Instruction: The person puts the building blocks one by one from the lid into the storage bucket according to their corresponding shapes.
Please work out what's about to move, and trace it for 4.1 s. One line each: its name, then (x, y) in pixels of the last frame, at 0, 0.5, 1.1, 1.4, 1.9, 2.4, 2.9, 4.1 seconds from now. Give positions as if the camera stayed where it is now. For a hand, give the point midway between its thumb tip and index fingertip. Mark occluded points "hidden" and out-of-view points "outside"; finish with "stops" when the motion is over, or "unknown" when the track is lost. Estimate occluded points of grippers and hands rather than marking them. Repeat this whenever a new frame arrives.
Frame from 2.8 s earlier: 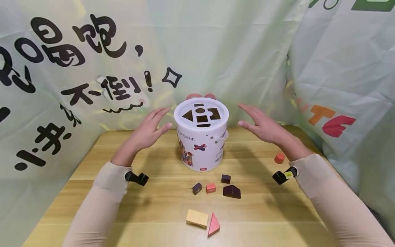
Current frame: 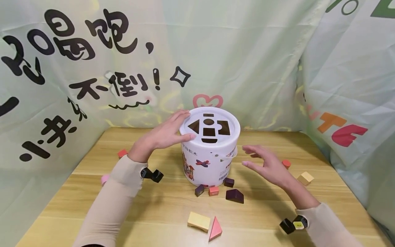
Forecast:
dark purple rectangular block: (229, 183) (229, 183) (229, 182) (236, 175) (249, 156) (256, 127) (238, 111) (209, 109)
right hand: (246, 155) (237, 176) (234, 184) (241, 176) (254, 156) (262, 128) (244, 110) (213, 107)

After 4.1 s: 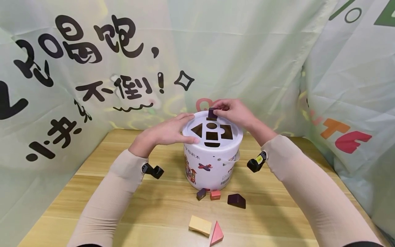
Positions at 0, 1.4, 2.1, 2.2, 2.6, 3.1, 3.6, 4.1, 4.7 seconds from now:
red cylinder block: (288, 170) (288, 170) (288, 170) (288, 170) (288, 170) (288, 170) (287, 170) (282, 164) (273, 148)
right hand: (216, 111) (227, 111) (261, 128) (266, 131) (281, 146) (292, 162) (291, 169) (287, 163) (278, 147)

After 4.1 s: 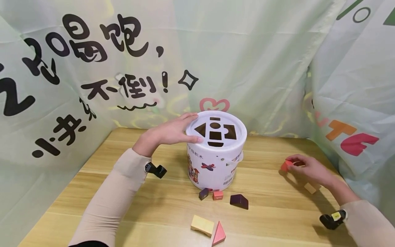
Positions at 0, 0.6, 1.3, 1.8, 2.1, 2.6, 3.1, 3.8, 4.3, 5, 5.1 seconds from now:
red cylinder block: (286, 165) (277, 149) (262, 127) (241, 120) (231, 119) (219, 120) (216, 122) (214, 125) hidden hidden hidden
right hand: (291, 164) (283, 148) (265, 126) (244, 119) (234, 117) (221, 118) (217, 122) (217, 125) (229, 120) (269, 130) (275, 133)

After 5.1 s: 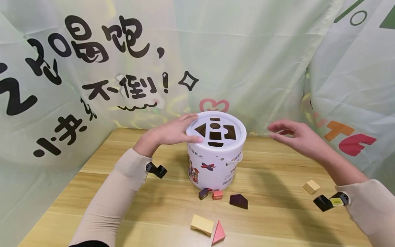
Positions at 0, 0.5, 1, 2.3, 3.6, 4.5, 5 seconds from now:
yellow square block: (311, 187) (311, 187) (311, 187) (312, 187) (299, 164) (270, 134) (250, 124)
right hand: (274, 133) (295, 149) (308, 163) (317, 188) (301, 164) (273, 132) (252, 121)

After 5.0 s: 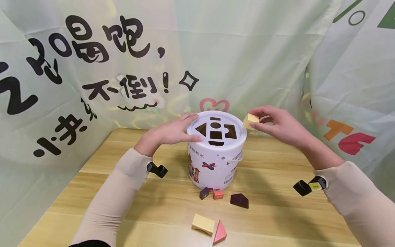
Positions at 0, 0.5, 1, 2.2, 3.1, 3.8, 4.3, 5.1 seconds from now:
yellow square block: (251, 121) (226, 125) (218, 130) hidden hidden hidden hidden hidden
right hand: (253, 120) (227, 124) (218, 130) (232, 132) (253, 153) (253, 179) (247, 192) (243, 202)

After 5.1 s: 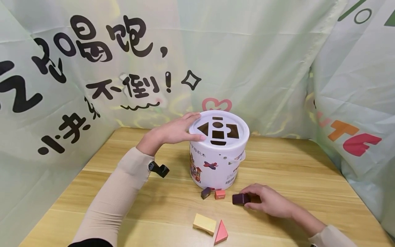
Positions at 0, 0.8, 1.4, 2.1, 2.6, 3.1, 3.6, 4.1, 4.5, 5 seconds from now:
dark purple triangular block: (241, 199) (244, 199) (246, 191) (253, 172) (251, 155) (244, 140) (230, 129) (214, 122) (206, 124) (203, 126)
right hand: (245, 202) (245, 199) (250, 193) (257, 171) (257, 153) (249, 137) (233, 126) (217, 119) (207, 122) (204, 127)

